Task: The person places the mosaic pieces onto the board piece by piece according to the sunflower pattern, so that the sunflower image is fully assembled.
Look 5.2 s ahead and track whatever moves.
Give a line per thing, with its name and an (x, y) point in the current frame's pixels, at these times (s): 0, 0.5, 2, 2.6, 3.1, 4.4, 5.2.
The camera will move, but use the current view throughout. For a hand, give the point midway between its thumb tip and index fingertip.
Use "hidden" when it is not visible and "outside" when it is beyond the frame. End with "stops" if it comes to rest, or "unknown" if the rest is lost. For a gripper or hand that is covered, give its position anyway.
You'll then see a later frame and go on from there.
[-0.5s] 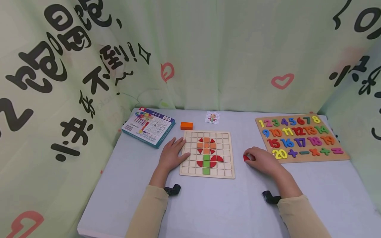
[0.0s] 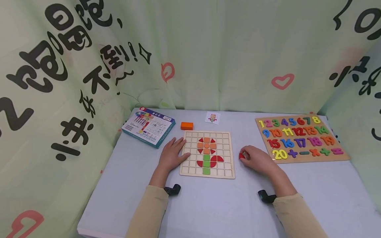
red quarter-circle mosaic piece: (241, 156) (230, 153) (200, 157) stops
right hand: (244, 156) (233, 153) (203, 157) (204, 157) (204, 157) (251, 152) (259, 157)

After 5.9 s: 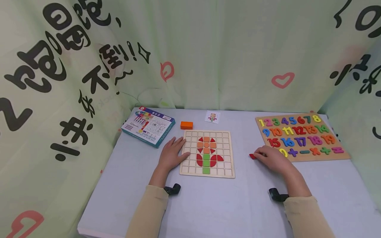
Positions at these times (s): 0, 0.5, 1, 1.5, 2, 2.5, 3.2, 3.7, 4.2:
red quarter-circle mosaic piece: (252, 156) (251, 154) (252, 155) (244, 153) (225, 150) (205, 151) (194, 156) stops
right hand: (257, 155) (255, 155) (257, 156) (250, 153) (231, 151) (212, 153) (201, 156) stops

